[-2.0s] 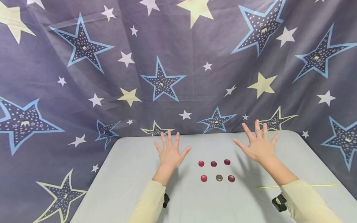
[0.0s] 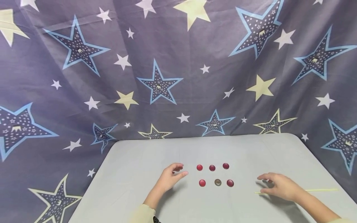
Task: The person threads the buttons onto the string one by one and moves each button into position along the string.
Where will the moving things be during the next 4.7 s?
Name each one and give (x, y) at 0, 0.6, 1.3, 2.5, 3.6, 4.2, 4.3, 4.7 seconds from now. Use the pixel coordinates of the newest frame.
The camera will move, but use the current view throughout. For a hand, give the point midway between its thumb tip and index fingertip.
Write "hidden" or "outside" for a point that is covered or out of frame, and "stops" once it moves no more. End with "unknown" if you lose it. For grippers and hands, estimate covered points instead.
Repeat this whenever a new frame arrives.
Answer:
bright red button: (202, 183) (202, 183) (202, 183) (202, 184) (199, 177) stops
yellow string: (307, 191) (307, 191) (298, 191) (291, 192) (286, 191) (282, 190) (280, 190) (279, 190)
left hand: (182, 168) (191, 178) (198, 183) (200, 184) (197, 175) (196, 173) stops
right hand: (254, 185) (254, 193) (253, 193) (243, 184) (235, 178) (230, 175) (229, 175) (227, 175)

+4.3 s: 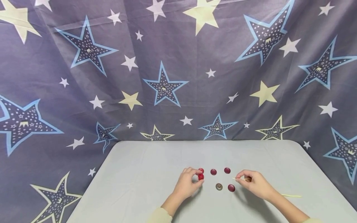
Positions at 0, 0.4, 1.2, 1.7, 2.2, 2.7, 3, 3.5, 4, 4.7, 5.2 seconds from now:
bright red button: (201, 177) (201, 177) (201, 175) (202, 175) (205, 176) (206, 176) (207, 177) (210, 178) (211, 179) stops
yellow string: (284, 195) (282, 196) (279, 195) (276, 195) (272, 195) (271, 195) (270, 195) (268, 195) stops
left hand: (199, 175) (199, 175) (199, 174) (200, 174) (202, 175) (203, 175) (204, 176) (207, 177) (208, 178) stops
right hand: (232, 179) (229, 179) (226, 178) (222, 179) (220, 179) (218, 179) (217, 179) (215, 180) stops

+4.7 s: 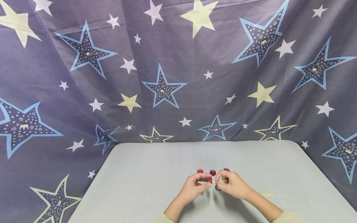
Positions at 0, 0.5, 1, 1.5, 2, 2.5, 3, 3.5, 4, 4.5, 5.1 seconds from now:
yellow string: (264, 195) (264, 195) (264, 195) (263, 195) (262, 195) (262, 195) (262, 195) (262, 195) (262, 196) (229, 198) (228, 198)

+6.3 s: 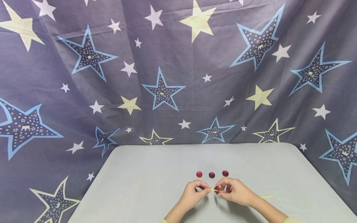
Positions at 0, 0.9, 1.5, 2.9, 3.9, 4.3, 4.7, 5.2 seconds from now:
bright red button: (217, 190) (225, 192) (229, 193) (239, 194) (247, 195) (250, 195) (253, 194) (256, 194)
yellow string: (215, 190) (220, 192) (223, 193) (231, 197) (236, 197) (237, 197) stops
left hand: (206, 188) (205, 190) (206, 192) (206, 196) (205, 198) stops
right hand: (213, 191) (221, 193) (225, 193) (235, 194) (242, 195) (245, 194) (248, 193) (250, 193)

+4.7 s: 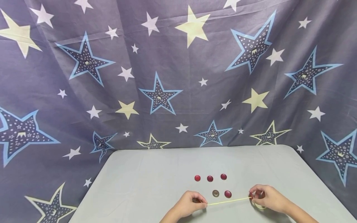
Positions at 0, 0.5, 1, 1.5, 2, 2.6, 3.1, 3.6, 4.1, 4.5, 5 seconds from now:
bright red button: (251, 197) (254, 197) (257, 197) (259, 197) (262, 196) (267, 197) (271, 198) (273, 201) (271, 203) stops
yellow string: (237, 199) (238, 200) (239, 200) (239, 200) (240, 201) (240, 202) (241, 202) (241, 204) stops
right hand: (246, 196) (249, 196) (252, 196) (254, 196) (257, 195) (262, 196) (266, 198) (270, 200) (268, 191) (259, 187) (248, 187)

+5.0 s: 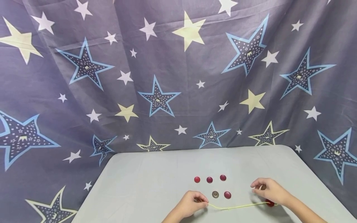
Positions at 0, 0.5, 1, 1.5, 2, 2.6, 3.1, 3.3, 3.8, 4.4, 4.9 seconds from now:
yellow string: (241, 206) (239, 207) (238, 207) (229, 208) (253, 204) stops
left hand: (204, 202) (204, 201) (205, 201) (206, 200) (208, 199) (209, 200) (209, 201) (210, 200) (208, 194) (212, 194) (212, 195)
right hand: (247, 187) (240, 191) (231, 194) (222, 199) (213, 202) (210, 203) (213, 202) (214, 202) (217, 203) stops

